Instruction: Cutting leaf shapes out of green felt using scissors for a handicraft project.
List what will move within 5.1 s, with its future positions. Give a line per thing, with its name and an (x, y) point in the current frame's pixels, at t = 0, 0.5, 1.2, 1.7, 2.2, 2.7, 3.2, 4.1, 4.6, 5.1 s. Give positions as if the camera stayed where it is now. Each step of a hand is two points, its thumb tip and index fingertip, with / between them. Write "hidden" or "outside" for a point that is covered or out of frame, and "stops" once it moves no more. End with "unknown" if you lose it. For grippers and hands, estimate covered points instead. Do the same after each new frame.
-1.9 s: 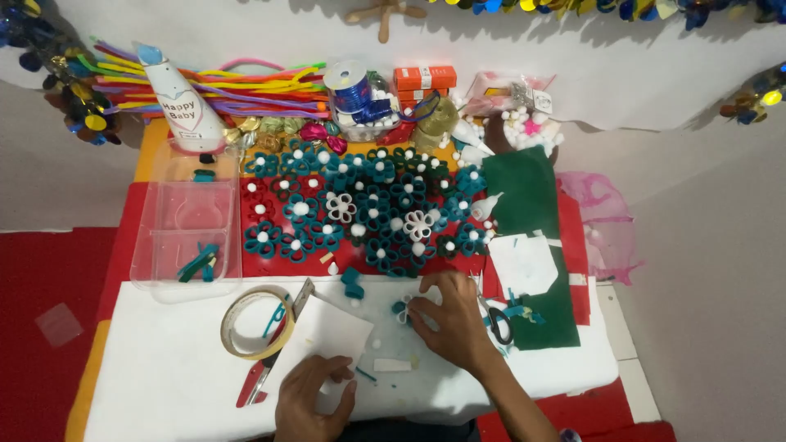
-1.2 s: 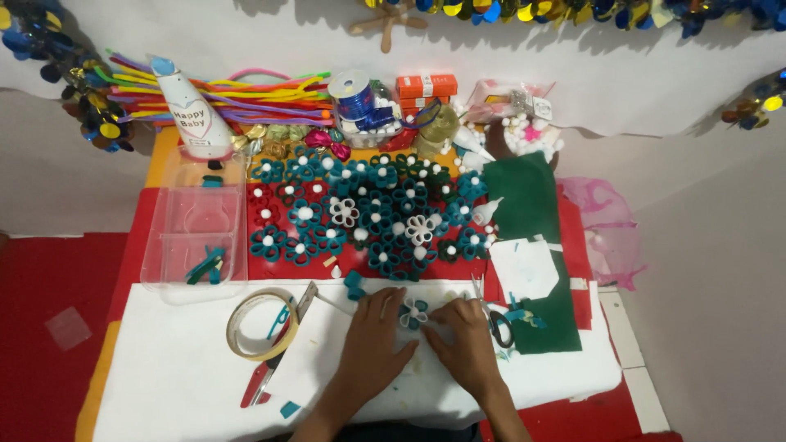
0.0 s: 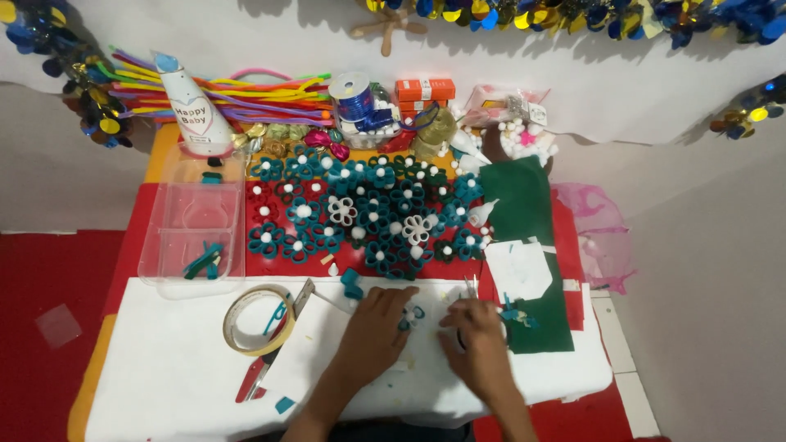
left hand: (405, 331)/(416, 291) (405, 341)/(391, 295) (403, 330)/(394, 285) (393, 332)/(386, 294) (396, 333)/(386, 297) (387, 325)/(378, 299) (390, 328)/(387, 297) (384, 325)/(364, 290) stops
right hand: (442, 334)/(443, 325) (466, 315)/(466, 317) (421, 318)/(414, 301) (406, 308)/(403, 307) (407, 312)/(405, 312) (413, 322)/(411, 306) (408, 323)/(409, 298) (406, 306)/(403, 307) (408, 312)/(402, 307) (409, 335)/(416, 294)

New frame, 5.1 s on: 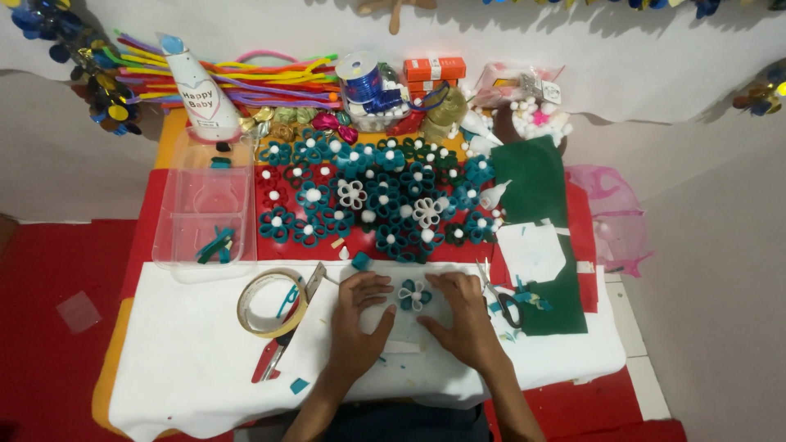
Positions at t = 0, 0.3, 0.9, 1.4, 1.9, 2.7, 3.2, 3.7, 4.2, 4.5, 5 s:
white and teal felt flower: (413, 296) (413, 297) (415, 294) (415, 294) (415, 294) (411, 298) (411, 297) (413, 296) (414, 298) (430, 278) (471, 254)
left hand: (396, 308)/(375, 274) (396, 306)/(376, 274) (395, 307)/(377, 275) (405, 315)/(396, 270) (403, 304)/(394, 271) (398, 303)/(383, 272) (395, 301)/(380, 270) (395, 300)/(379, 270) (368, 292)/(354, 273) (381, 298)/(365, 272) (380, 299)/(364, 272)
right hand: (420, 318)/(427, 277) (415, 314)/(403, 278) (427, 318)/(423, 271) (426, 315)/(422, 274) (424, 309)/(421, 278) (418, 290)/(417, 290) (417, 289)/(418, 292) (428, 289)/(426, 284) (419, 315)/(406, 278) (422, 295)/(424, 252) (447, 261)/(525, 235)

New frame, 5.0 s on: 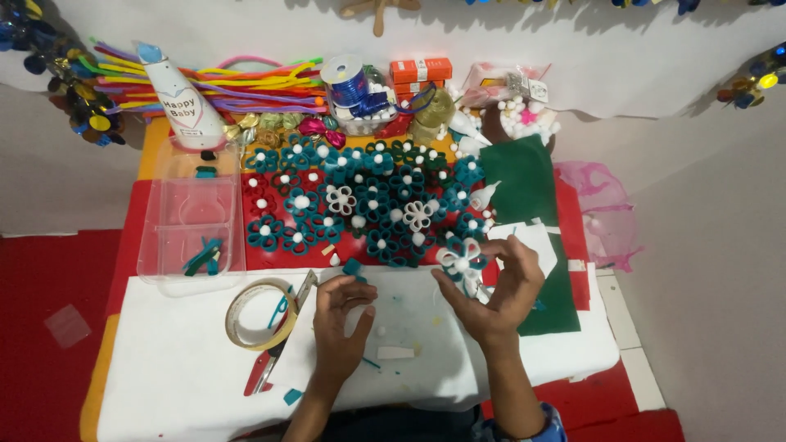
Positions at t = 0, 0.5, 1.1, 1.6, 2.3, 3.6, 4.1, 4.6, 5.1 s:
white and teal felt flower: (461, 260) (454, 226) (401, 233) (399, 238) (394, 233) (345, 245) stops
left hand: (372, 307)/(355, 280) (373, 307)/(356, 279) (372, 303)/(356, 276) (375, 303)/(358, 276) (373, 300)/(358, 274) (348, 300)/(344, 297) (350, 297)/(346, 290) (350, 298)/(345, 291) (368, 295)/(345, 273)
right hand: (437, 267)/(513, 241) (439, 231)/(462, 207) (384, 250)/(401, 210) (402, 249)/(395, 218) (397, 232)/(397, 229) (352, 242)/(351, 235) (357, 251)/(348, 251) (360, 246)/(355, 245) (363, 251)/(361, 242)

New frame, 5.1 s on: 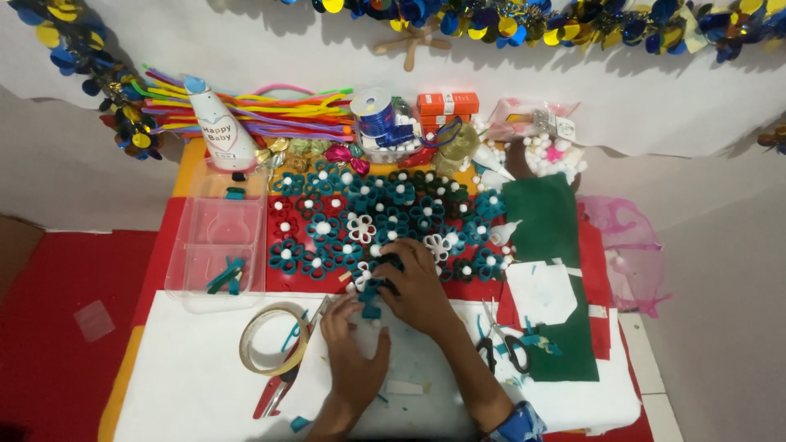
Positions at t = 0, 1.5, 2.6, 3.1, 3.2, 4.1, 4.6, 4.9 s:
teal felt petal loop: (371, 312) (371, 312) (416, 315) stops
folded teal felt piece: (367, 296) (367, 296) (367, 296) (365, 303) (364, 303) (374, 334) (344, 363) (344, 363)
left hand: (382, 327)/(361, 304) (372, 320)/(362, 308) (374, 320)/(372, 304) (361, 314)/(358, 295) (359, 312)/(359, 296) (371, 324)/(370, 316) (301, 369)/(264, 315) (303, 356)/(258, 311)
right hand: (380, 281)/(379, 274) (405, 261)/(403, 255) (424, 325)/(426, 325) (422, 332)/(426, 329) (425, 330)/(425, 329) (421, 327)/(425, 326) (418, 332)/(435, 322) (432, 326)/(444, 321)

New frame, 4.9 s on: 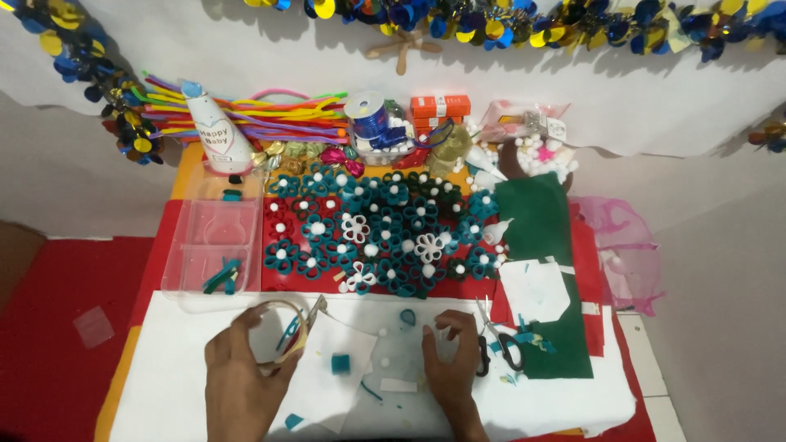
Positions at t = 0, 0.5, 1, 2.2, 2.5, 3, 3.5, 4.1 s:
white felt piece: (534, 290) (534, 290) (534, 290) (472, 348) (417, 377) (328, 342) (332, 350) (342, 355)
small white felt strip: (565, 269) (565, 269) (565, 269) (565, 269) (565, 269) (565, 269) (548, 267) (580, 278)
left hand: (299, 356)/(254, 312) (294, 346)/(256, 312) (320, 348)/(315, 333) (367, 339)/(367, 339) (401, 365)/(384, 334) (302, 333)/(292, 306) (313, 333)/(312, 320) (326, 335)/(325, 331)
right hand: (427, 326)/(438, 321) (435, 335)/(439, 330) (487, 315)/(493, 310) (481, 334)/(481, 320) (439, 364)/(444, 353) (535, 320)/(554, 309) (545, 282)/(550, 261) (578, 289)/(585, 288)

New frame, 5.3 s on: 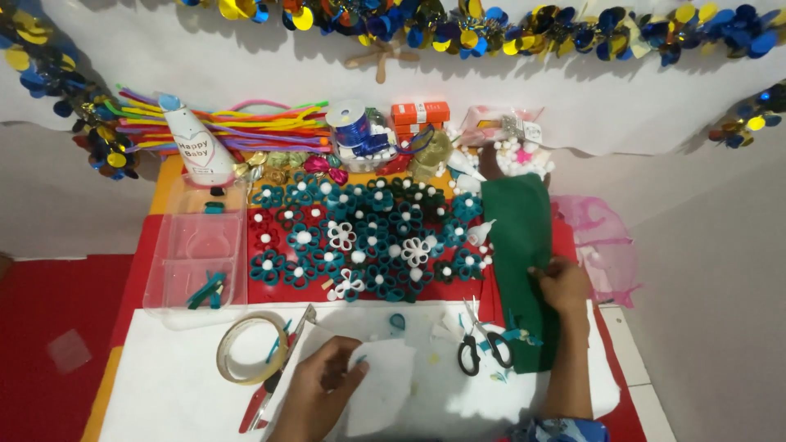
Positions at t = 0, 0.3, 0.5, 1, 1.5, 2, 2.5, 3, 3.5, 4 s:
white felt piece: (379, 382) (387, 368) (392, 375) (514, 324) (518, 334) stops
green felt sheet: (522, 270) (578, 234) (588, 253) (638, 256) (596, 302) (612, 326) (642, 345) (607, 331) (565, 351) (495, 327)
clump of teal felt scraps: (522, 335) (522, 335) (522, 335) (522, 335) (518, 283) (435, 312) (187, 256) (209, 238) stops
black-handled scissors: (480, 340) (480, 340) (480, 340) (480, 340) (480, 340) (480, 340) (480, 340) (480, 340) (481, 354) (481, 367)
left hand: (366, 362)/(364, 353) (394, 352)/(391, 341) (421, 334)/(422, 316) (496, 305)/(495, 285) (522, 294)/(510, 268) (434, 312)/(436, 296) (181, 269)/(177, 246) (258, 264)/(240, 247) (463, 355)/(456, 334) (405, 307)/(426, 298)
right hand: (531, 269)/(545, 265) (592, 245)/(603, 232) (608, 245)/(619, 256) (679, 261)/(685, 270) (623, 317)/(657, 313) (662, 348)/(692, 342) (701, 370)/(728, 370) (643, 352)/(683, 337) (596, 357)/(668, 351) (486, 370)/(505, 360)

